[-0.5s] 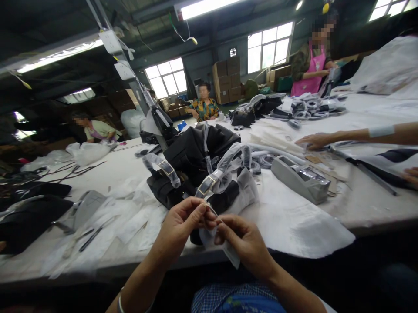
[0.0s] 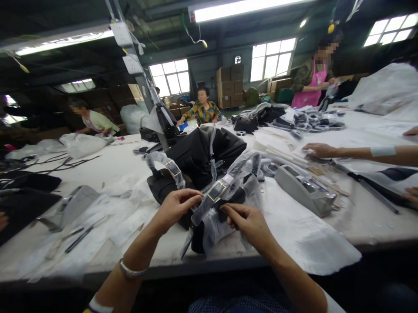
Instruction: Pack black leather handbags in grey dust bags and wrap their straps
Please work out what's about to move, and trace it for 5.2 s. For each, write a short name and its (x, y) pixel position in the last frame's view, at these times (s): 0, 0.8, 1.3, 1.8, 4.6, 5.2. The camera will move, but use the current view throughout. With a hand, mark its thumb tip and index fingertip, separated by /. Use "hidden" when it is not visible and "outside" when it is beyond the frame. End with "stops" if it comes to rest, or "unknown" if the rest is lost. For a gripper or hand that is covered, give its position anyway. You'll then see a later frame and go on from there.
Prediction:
brown paper hang tag: (225, 210) (221, 227) (214, 233) (198, 210) hidden hidden
black handbag with gold clasp: (168, 187) (168, 187) (168, 187) (168, 187) (168, 187) (174, 197)
left hand: (202, 197)/(202, 196) (189, 203)/(192, 209) (184, 206)/(187, 200) (193, 210)/(196, 201) (191, 196)/(188, 188) unknown
right hand: (224, 207)/(219, 211) (219, 233)/(210, 212) (219, 232)/(212, 231) (199, 210)/(194, 205) (268, 159)/(262, 161) (175, 198)/(175, 197)

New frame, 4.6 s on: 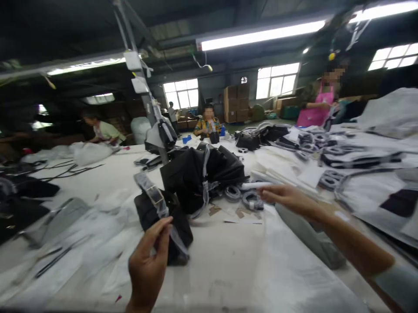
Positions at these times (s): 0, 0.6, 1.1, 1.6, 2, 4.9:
black handbag with gold clasp: (162, 222) (157, 225) (175, 255) (214, 259) (214, 260) (185, 267)
right hand: (264, 190)/(258, 190) (157, 228)/(158, 226) (178, 253)/(178, 254) (205, 266)/(199, 264) (240, 299)/(233, 288) outside/(195, 281)

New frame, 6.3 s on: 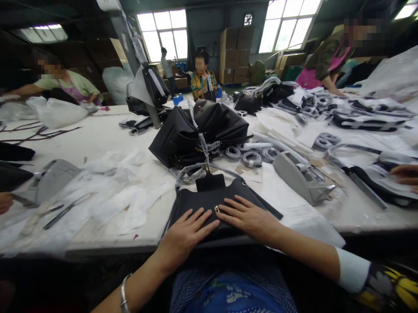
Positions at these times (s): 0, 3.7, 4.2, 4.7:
thin white protective sheet: hidden hidden (295, 117) (249, 162)

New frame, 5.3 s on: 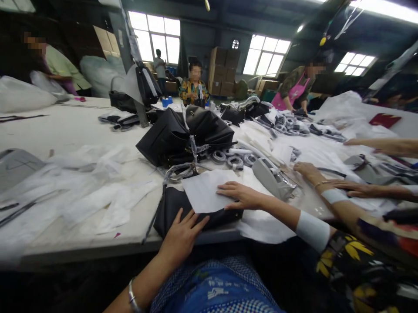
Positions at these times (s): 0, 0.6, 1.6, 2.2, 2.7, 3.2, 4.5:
black handbag with gold clasp: (196, 211) (199, 211) (203, 210) (203, 210) (203, 210) (203, 210) (199, 193)
thin white protective sheet: (210, 190) (211, 199) (204, 199) (200, 200) (200, 200) (201, 199) (198, 181)
left hand: (196, 229)/(210, 217) (197, 231)/(207, 219) (199, 214)/(201, 199) (198, 213)/(200, 202) (198, 214)/(201, 203) (199, 223)/(200, 203) (189, 186)/(186, 189)
right hand: (227, 210)/(217, 192) (211, 222)/(197, 212) (206, 223)/(197, 205) (210, 210)/(202, 207) (213, 212)/(202, 210) (213, 214)/(201, 203) (211, 187)/(211, 188)

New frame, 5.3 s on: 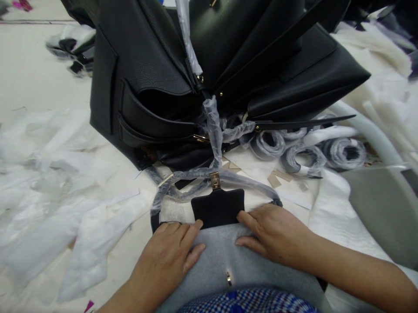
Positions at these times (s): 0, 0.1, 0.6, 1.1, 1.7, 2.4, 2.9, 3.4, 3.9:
black handbag with gold clasp: (225, 256) (227, 257) (228, 267) (233, 277) (230, 277) (224, 294) (222, 280) (227, 290) (232, 288)
thin white protective sheet: (229, 263) (228, 264) (234, 275) (234, 275) (234, 276) (225, 277) stops
left hand: (202, 244)/(201, 225) (201, 245)/(204, 224) outside/(228, 272) (225, 307)/(231, 268) outside/(232, 274) outside/(226, 284) (232, 305)/(233, 286) outside/(237, 302) outside/(239, 303)
right hand: (238, 241)/(242, 223) (237, 242)/(244, 224) (237, 244)/(242, 220) (244, 260)/(236, 229) (218, 192)/(213, 173) (244, 290)/(215, 287) (234, 290)/(219, 287) (229, 283)/(228, 279) (232, 276)/(227, 270)

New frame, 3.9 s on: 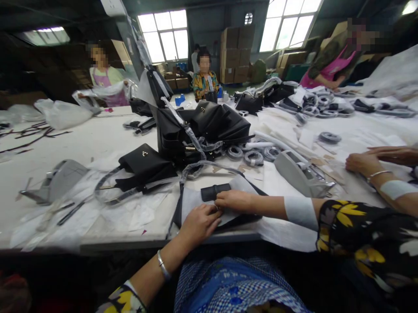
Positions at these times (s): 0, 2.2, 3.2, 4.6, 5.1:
white rectangular foam pad: hidden (299, 121) (207, 204) (220, 208) (224, 206)
right hand: (221, 207)/(219, 208) (311, 135)/(311, 123) (228, 208)/(214, 202) (233, 216)/(228, 217) (274, 139)/(277, 140)

